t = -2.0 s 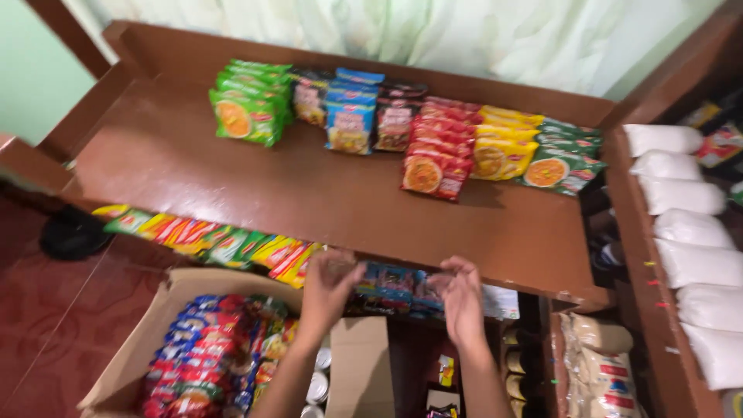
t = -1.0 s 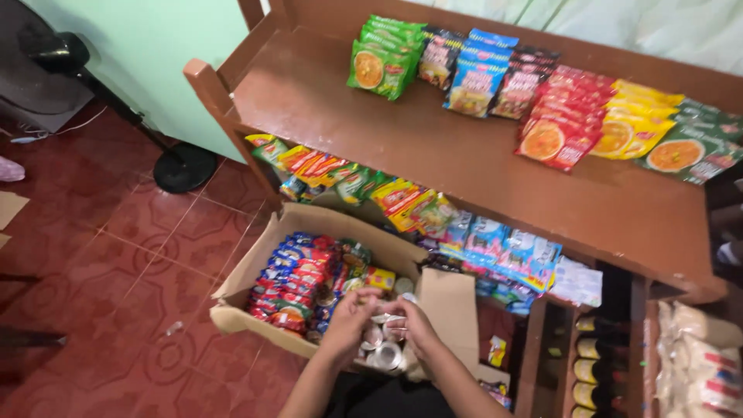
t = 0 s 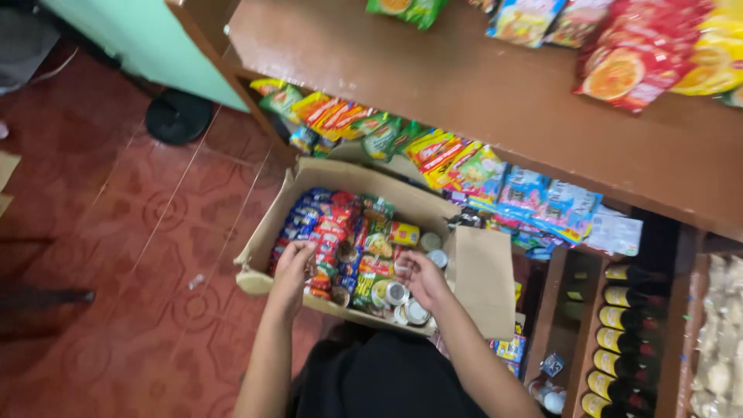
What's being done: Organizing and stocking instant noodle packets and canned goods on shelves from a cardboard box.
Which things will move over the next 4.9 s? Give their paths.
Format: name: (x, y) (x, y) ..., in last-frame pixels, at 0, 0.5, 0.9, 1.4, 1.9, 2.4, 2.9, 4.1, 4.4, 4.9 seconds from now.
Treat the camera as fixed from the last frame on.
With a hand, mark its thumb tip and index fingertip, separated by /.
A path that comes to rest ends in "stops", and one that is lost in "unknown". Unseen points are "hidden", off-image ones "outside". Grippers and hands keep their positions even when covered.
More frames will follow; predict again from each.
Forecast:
dark green pancit canton packet: (378, 209) (378, 209) (378, 209) (377, 209) (376, 227) (426, 236) (485, 262) (645, 233) (721, 179) outside
left hand: (308, 245)/(310, 249) (329, 216)/(329, 218) (343, 214)/(344, 217) (330, 217)/(332, 219) (350, 196)/(363, 204) (402, 205)/(412, 221) (479, 237)/(467, 249) (642, 192)/(630, 199) outside/(724, 154) outside
right hand: (412, 254)/(403, 256) (404, 221)/(398, 221) (373, 207)/(375, 198) (371, 205)/(376, 199) (391, 218)/(389, 213) (471, 227)/(450, 218) (553, 272)/(532, 262) outside/(722, 242) outside outside

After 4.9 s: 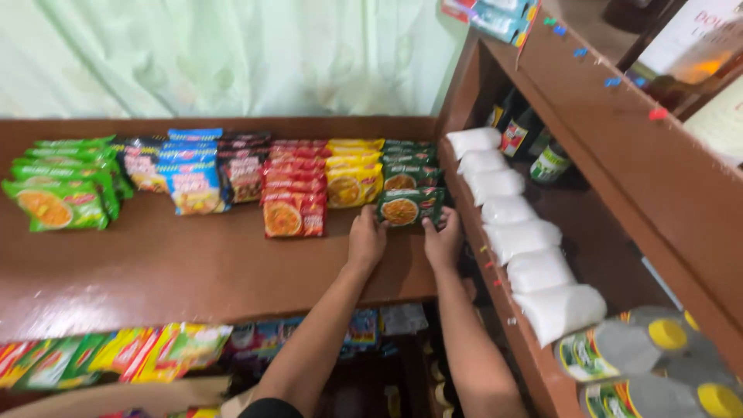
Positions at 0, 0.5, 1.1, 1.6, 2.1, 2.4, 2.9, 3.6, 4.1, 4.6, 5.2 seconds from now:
left hand: (387, 224)/(379, 208) (382, 206)/(376, 207) (391, 207)/(376, 206) (394, 206)/(380, 209) (394, 210)/(383, 212) (392, 212)/(385, 211) (394, 212)/(385, 210) (350, 276)/(345, 289) (261, 327)/(260, 339) (181, 410)/outside outside
right hand: (425, 220)/(441, 209) (428, 210)/(437, 209) (422, 213)/(434, 222) (404, 222)/(417, 207) (404, 221)/(405, 204) (404, 222)/(408, 206) (411, 218)/(417, 205) (398, 222)/(404, 212) (348, 262)/(360, 249) (269, 354)/(280, 337) outside

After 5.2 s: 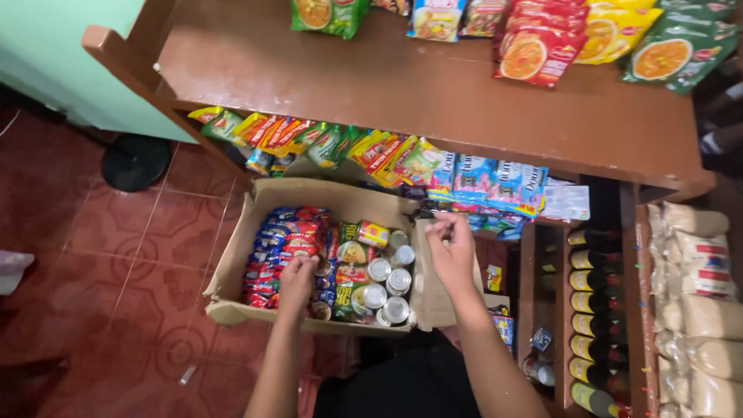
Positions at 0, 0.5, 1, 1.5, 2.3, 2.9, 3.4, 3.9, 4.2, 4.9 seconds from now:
red pancit canton packet: hidden (286, 311) (286, 311) (286, 311) (294, 295) (323, 215) (331, 211) (347, 192) (354, 198) (404, 179)
left hand: (312, 257)/(312, 266) (271, 266)/(269, 268) (271, 283)/(273, 274) (272, 296)/(274, 294) (273, 275)/(268, 271) (289, 216)/(299, 204) (295, 176)/(312, 176) (303, 148)/(314, 160) (316, 150)/(319, 170) (361, 119)/(357, 140)
right hand: (429, 227)/(438, 218) (360, 249)/(360, 239) (315, 280)/(320, 276) (303, 321)/(307, 317) (303, 281)/(302, 284) (349, 221)/(338, 211) (361, 202)/(359, 189) (387, 179)/(370, 180) (388, 187)/(382, 192) (451, 181)/(450, 184)

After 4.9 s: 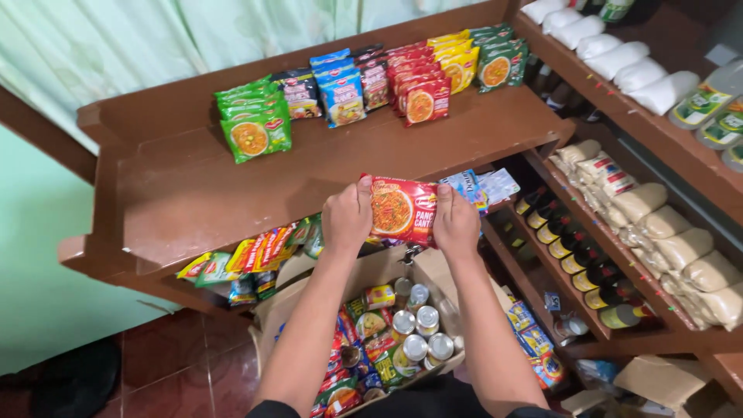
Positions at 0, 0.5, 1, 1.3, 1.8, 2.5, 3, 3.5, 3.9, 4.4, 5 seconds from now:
red pancit canton packet: (403, 210) (454, 160) (441, 127) (439, 109) (437, 104) (436, 109) (431, 103) stops
red pancit canton packet: (349, 403) (349, 403) (349, 403) (349, 403) (349, 403) (349, 403) (349, 403) (349, 403) (349, 403) (349, 403) (358, 389)
left hand: (365, 178)/(362, 198) (426, 133)/(417, 152) (430, 117)/(424, 115) (438, 119)/(421, 107) (432, 107)/(417, 99) (422, 110)/(414, 110) (407, 183)/(409, 196) (354, 295)/(374, 285) (313, 331)/(304, 319) (334, 399)/(332, 395) (336, 411)/(330, 400)
right hand: (446, 186)/(440, 192) (500, 127)/(491, 140) (467, 123)/(471, 106) (461, 105)/(460, 96) (457, 96)/(464, 94) (452, 105)/(469, 89) (464, 158)/(447, 160) (365, 307)/(346, 282) (358, 301)/(360, 293) (367, 392)/(370, 391) (353, 375)/(354, 376)

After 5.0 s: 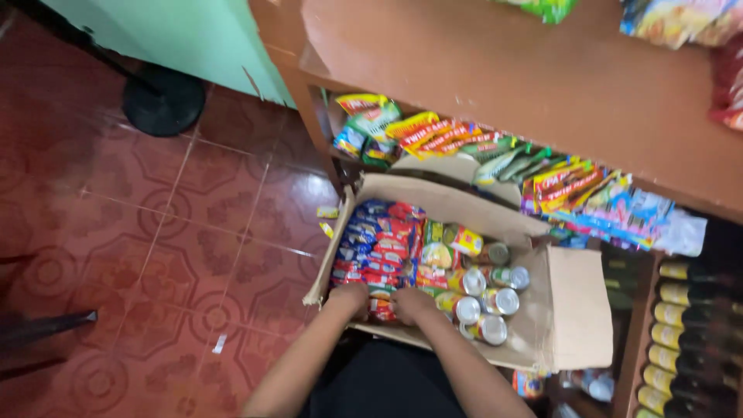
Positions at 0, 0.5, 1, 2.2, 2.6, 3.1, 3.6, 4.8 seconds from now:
red pancit canton packet: (382, 310) (416, 245) (431, 243) (481, 247) (582, 254) (702, 238) outside outside
left hand: (358, 320)/(357, 303) (390, 240)/(402, 240) (414, 221)/(405, 219) (463, 230)/(451, 231) (588, 242)/(568, 244) (727, 225)/(692, 231) outside outside
right hand: (393, 308)/(392, 305) (449, 246)/(436, 243) (461, 229)/(442, 220) (550, 241)/(514, 231) (645, 273)/(613, 260) outside outside outside

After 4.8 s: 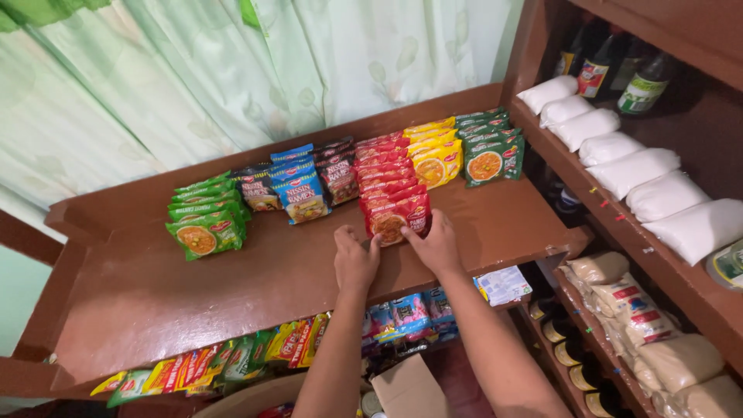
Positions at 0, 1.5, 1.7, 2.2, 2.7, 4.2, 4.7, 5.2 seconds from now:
red pancit canton packet: (399, 221) (416, 224) stops
left hand: (379, 235)/(351, 227) (308, 324)/(275, 297) outside/(273, 383) outside outside outside outside outside
right hand: (404, 227)/(427, 212) (426, 302)/(466, 269) (378, 363)/(399, 325) outside outside outside outside outside

